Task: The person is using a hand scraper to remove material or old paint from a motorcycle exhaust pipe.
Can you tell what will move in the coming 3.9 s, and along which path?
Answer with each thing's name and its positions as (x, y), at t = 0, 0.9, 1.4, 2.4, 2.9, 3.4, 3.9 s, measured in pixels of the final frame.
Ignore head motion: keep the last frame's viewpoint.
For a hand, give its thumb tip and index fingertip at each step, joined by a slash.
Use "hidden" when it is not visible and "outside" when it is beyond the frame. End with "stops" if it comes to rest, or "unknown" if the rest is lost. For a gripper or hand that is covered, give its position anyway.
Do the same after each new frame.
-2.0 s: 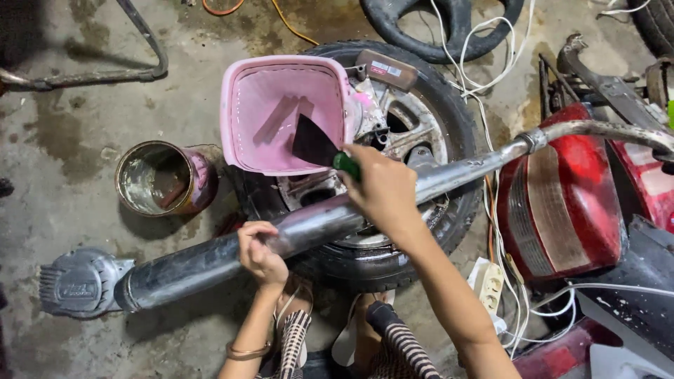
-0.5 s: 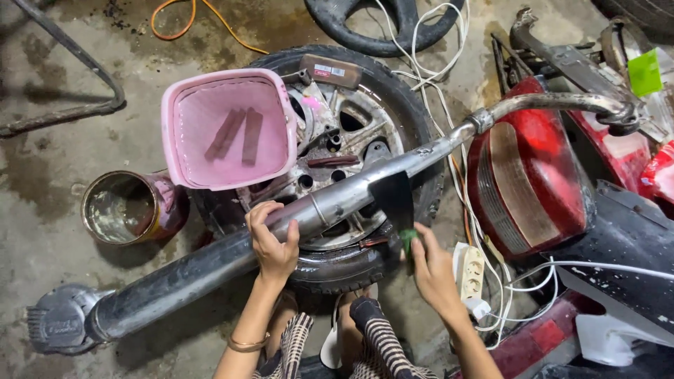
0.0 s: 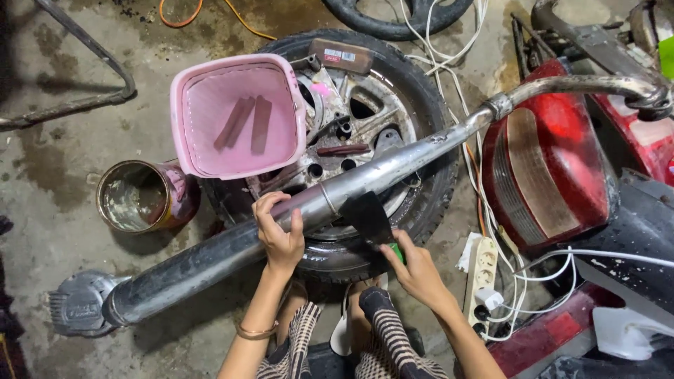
hand scraper with green handle: (377, 230) (432, 209) (522, 116) (493, 152) (459, 179) (452, 172) (429, 176)
chrome motorcycle exhaust pipe: (327, 199) (328, 203) (324, 201) (283, 229) (249, 254) (257, 250) (260, 249)
left hand: (297, 208)/(284, 197) (295, 225)/(271, 212) (274, 256)/(254, 214) (207, 266)/(189, 238) (173, 291)/(156, 266) (166, 293)/(156, 266) (165, 302)/(155, 267)
right hand: (383, 248)/(383, 240) (412, 228)/(429, 230) (510, 112)/(507, 111) (483, 141)/(486, 147) (446, 174)/(442, 171) (439, 167)/(429, 171) (406, 191)/(422, 194)

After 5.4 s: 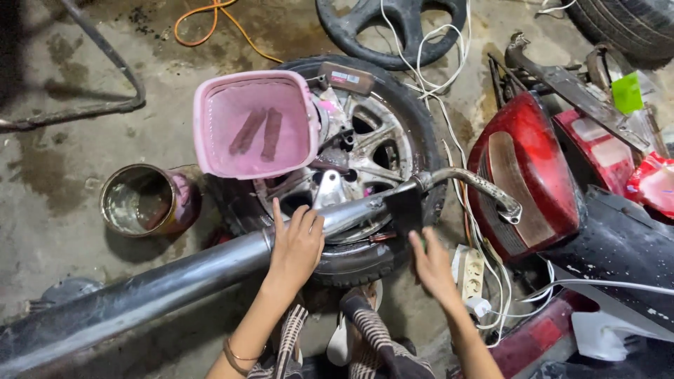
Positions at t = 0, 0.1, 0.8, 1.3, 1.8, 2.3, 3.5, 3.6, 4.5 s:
hand scraper with green handle: (410, 222) (414, 225) (413, 221) (415, 220) (410, 216) (415, 217) (409, 224) (410, 221) (445, 203)
chrome motorcycle exhaust pipe: (266, 246) (268, 245) (278, 233) (279, 233) (279, 233) (278, 233) (277, 232) (277, 233) (294, 264)
left hand: (321, 232)/(320, 217) (322, 231)/(321, 219) (332, 228)/(331, 211) (333, 228)/(332, 210) (333, 228)/(332, 210) (333, 228)/(330, 210) (332, 226)/(330, 210) (332, 227)/(330, 210) (326, 177)/(360, 190)
right hand: (411, 233)/(414, 236) (417, 235)/(414, 249) (417, 235)/(421, 239) (417, 231)/(424, 237) (413, 227)/(419, 234) (419, 229)/(425, 237) (411, 237)/(419, 242) (409, 234)/(418, 241) (463, 234)/(467, 211)

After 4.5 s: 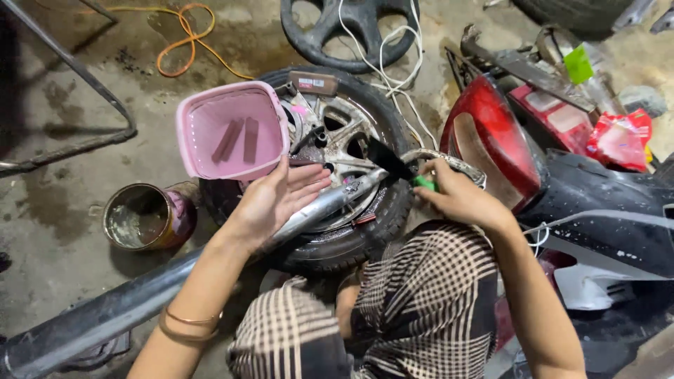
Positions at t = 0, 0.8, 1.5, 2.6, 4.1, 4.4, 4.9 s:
hand scraper with green handle: (400, 169) (391, 227) (355, 215) (352, 209) stops
left hand: (281, 151)/(318, 164) (338, 206)/(321, 208) (307, 252)/(299, 217) (307, 247)/(302, 210) (303, 249)/(302, 209) unknown
right hand: (419, 194)/(421, 175) (389, 233)/(389, 214) (360, 245)/(361, 220) (353, 234)/(352, 211) stops

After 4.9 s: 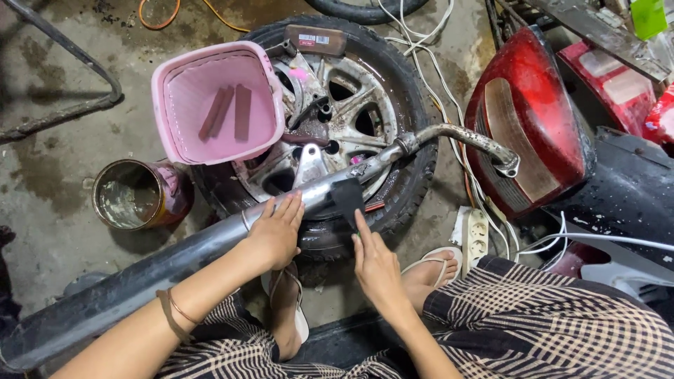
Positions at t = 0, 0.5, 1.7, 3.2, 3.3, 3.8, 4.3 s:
hand scraper with green handle: (353, 210) (353, 207) (353, 212) (368, 206) (372, 207) stops
right hand: (356, 240)/(355, 212) (356, 237)/(356, 208) (358, 240)/(356, 212) (372, 234)/(371, 208) (381, 231)/(375, 208) (385, 229)/(378, 202) (389, 233)/(383, 206)

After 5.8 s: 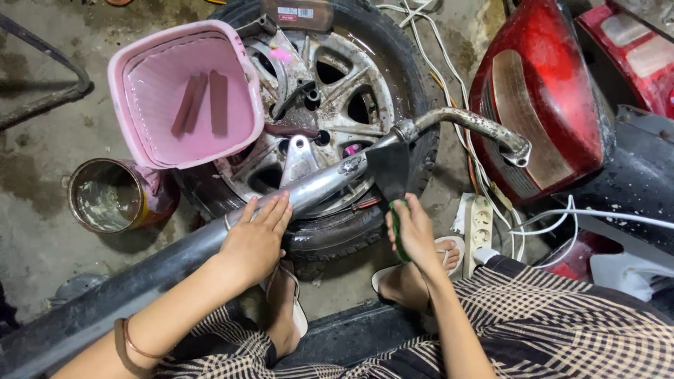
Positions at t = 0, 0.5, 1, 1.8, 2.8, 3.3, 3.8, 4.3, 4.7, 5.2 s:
right hand: (398, 201)/(390, 199) (391, 205)/(386, 207) (392, 211)/(386, 217) (390, 211)/(385, 219) (391, 209)/(386, 217) (390, 212)/(385, 220) (394, 209)/(387, 217) (393, 208)/(387, 217) (395, 210)/(389, 217) (400, 201)/(398, 211)

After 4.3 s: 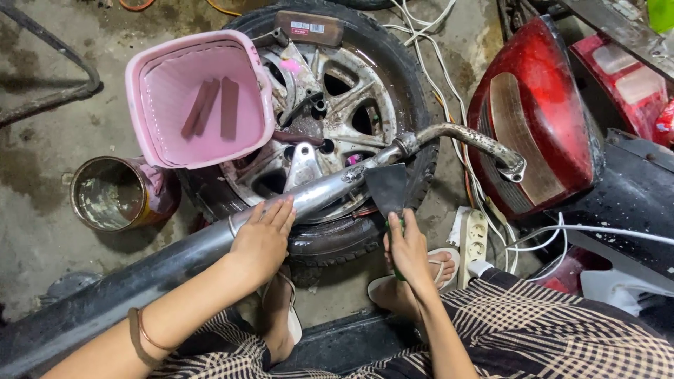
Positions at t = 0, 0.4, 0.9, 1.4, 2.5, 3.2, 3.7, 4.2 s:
hand scraper with green handle: (391, 205) (389, 206) (395, 196) (396, 193) (382, 221) (371, 202) stops
left hand: (283, 255)/(290, 211) (283, 254)/(290, 211) (283, 252)/(291, 209) (285, 235)/(295, 208) (281, 229)/(297, 206) (276, 231)/(298, 204) stops
right hand: (393, 216)/(387, 224) (395, 218)/(388, 224) (400, 209)/(398, 219) (400, 204)/(402, 212) (381, 234)/(385, 233) (369, 221)/(381, 213) (377, 216)/(391, 210) (373, 216)/(388, 213)

